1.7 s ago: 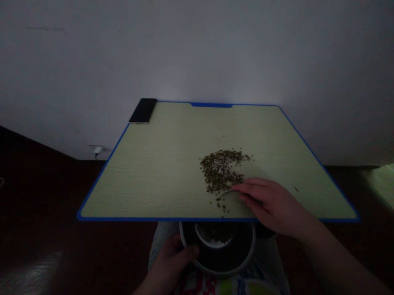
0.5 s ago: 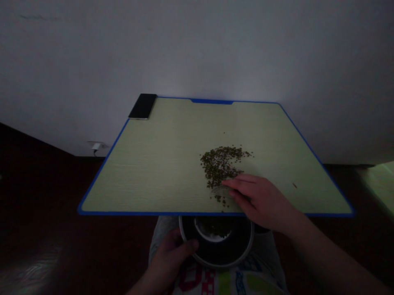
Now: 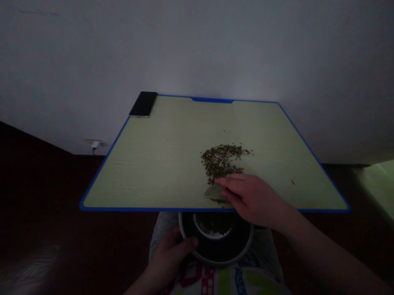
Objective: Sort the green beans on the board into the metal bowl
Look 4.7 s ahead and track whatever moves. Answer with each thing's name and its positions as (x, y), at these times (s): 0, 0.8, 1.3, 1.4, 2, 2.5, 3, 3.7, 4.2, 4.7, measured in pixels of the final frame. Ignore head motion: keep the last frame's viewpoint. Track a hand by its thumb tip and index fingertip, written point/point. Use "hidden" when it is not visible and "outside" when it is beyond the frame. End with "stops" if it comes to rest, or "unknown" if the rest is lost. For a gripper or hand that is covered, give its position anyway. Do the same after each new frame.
metal fork: (217, 193) (245, 177) (229, 195) (226, 195) (211, 192) (212, 201) (234, 210) (251, 200) (254, 197) (234, 205)
metal bowl with green beans: (216, 230) (215, 232) (215, 232) (215, 232) (214, 231) (214, 231) (215, 231) (218, 231) (214, 226) (208, 226)
left hand: (201, 238)/(203, 231) (199, 238)/(203, 230) (199, 238)/(201, 232) (200, 239)/(201, 232) (198, 240)/(201, 231) (199, 239)/(202, 230) (200, 240)/(203, 231) (204, 238)/(206, 230) (199, 232)/(201, 223) (196, 230)/(197, 221)
right hand: (224, 191)/(213, 183) (257, 183)/(243, 174) (239, 195)/(227, 184) (235, 195)/(223, 184) (220, 191)/(207, 182) (221, 198)/(203, 192) (250, 211)/(233, 203) (261, 206)/(252, 193) (263, 206)/(256, 196) (248, 214)/(237, 208)

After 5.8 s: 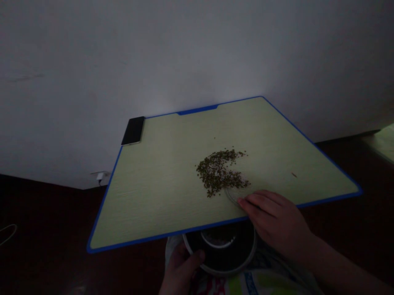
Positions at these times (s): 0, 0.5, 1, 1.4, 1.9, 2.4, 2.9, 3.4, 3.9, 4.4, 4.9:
metal fork: (236, 198) (243, 209) (238, 198) (233, 191) (230, 197) (230, 195) (227, 196) (221, 201) (220, 213) (226, 223) (222, 209)
right hand: (252, 210)/(238, 203) (259, 217)/(246, 210) (252, 206)/(242, 200) (243, 196)/(234, 192) (240, 199)/(231, 197) (242, 201)/(233, 197) (240, 200)/(230, 197) (230, 203)/(220, 203) (229, 213)/(220, 214) (236, 221)/(226, 221) (233, 216)/(223, 210)

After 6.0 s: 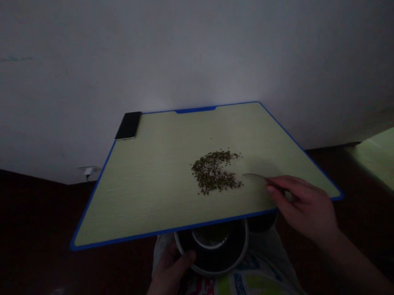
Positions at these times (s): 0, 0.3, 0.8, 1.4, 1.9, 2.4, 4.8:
metal fork: (262, 178) (268, 171) (268, 170) (270, 173) (270, 175) (271, 175) (258, 181)
metal bowl with green beans: (212, 243) (208, 243) (194, 240) (201, 237) stops
metal bowl with pale grains: (262, 223) (262, 223) (262, 223) (262, 223) (262, 223) (264, 224) (245, 245)
left hand: (197, 249)/(200, 239) (190, 248)/(192, 235) (176, 237)/(180, 235) (178, 229)/(177, 234) (172, 239)/(168, 246) (239, 220)/(241, 225) (219, 252)/(220, 242)
right hand: (270, 188)/(264, 183) (274, 179)/(271, 175) (273, 177)/(271, 175) (275, 181)/(271, 177) (278, 183)/(274, 180) (278, 182)/(273, 179) (267, 178)/(262, 179)

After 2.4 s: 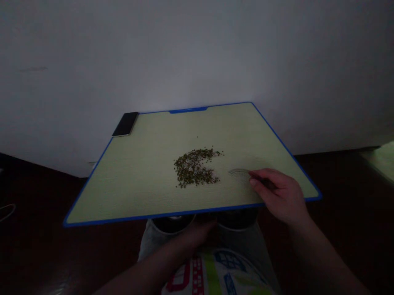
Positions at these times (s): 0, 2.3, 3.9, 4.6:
metal fork: (247, 172) (233, 178) (232, 172) (231, 169)
metal bowl with pale grains: (236, 219) (203, 233) stops
left hand: (220, 216)/(222, 222) (190, 242)/(195, 234) stops
right hand: (252, 180)/(249, 177) (242, 175)/(236, 176) (241, 171)/(236, 173) (239, 169)/(234, 170)

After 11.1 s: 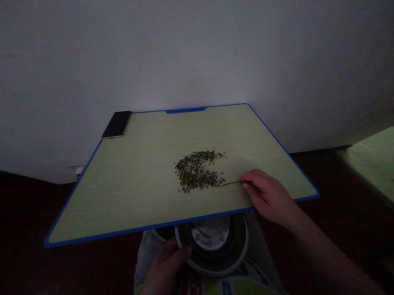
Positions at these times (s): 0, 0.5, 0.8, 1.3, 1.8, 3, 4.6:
right hand: (245, 183)/(239, 185) (244, 184)/(239, 184) (248, 187)/(241, 186) (240, 185)/(234, 183) (238, 185)/(232, 183) stops

